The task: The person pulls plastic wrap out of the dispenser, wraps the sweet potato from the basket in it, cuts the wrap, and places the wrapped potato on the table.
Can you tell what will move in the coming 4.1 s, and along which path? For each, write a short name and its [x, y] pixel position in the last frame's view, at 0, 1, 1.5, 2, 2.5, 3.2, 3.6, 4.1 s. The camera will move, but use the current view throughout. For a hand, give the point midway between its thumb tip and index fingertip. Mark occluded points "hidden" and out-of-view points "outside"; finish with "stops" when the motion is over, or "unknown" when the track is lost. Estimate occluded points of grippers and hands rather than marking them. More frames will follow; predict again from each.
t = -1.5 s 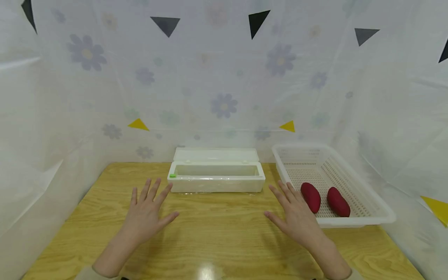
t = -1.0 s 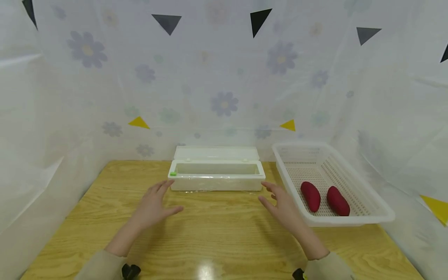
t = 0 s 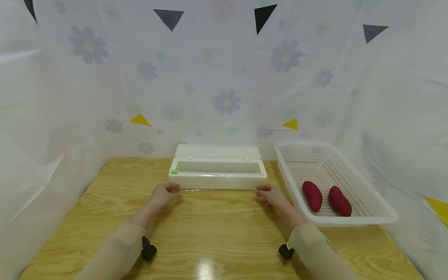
clear plastic wrap sheet: [218, 182] [217, 182] [218, 175] [218, 170] [218, 166] [218, 162] [218, 160] [218, 156]
left hand: [183, 192] [178, 187] [176, 176] [179, 173] [181, 167] [179, 160] [179, 155] [178, 149]
right hand: [258, 191] [260, 189] [264, 177] [262, 170] [260, 166] [261, 158] [263, 156] [264, 151]

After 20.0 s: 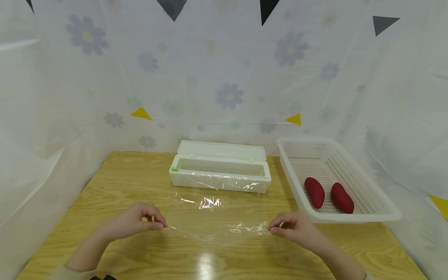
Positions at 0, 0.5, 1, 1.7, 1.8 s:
clear plastic wrap sheet: [218, 211] [217, 218] [218, 223] stops
left hand: [166, 228] [169, 232] [168, 237] stops
right hand: [273, 231] [267, 245] [271, 250] [299, 199] [302, 195]

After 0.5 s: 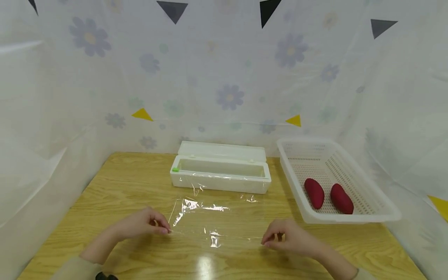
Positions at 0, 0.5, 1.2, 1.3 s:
right hand: [267, 245] [271, 250] [299, 199] [302, 195]

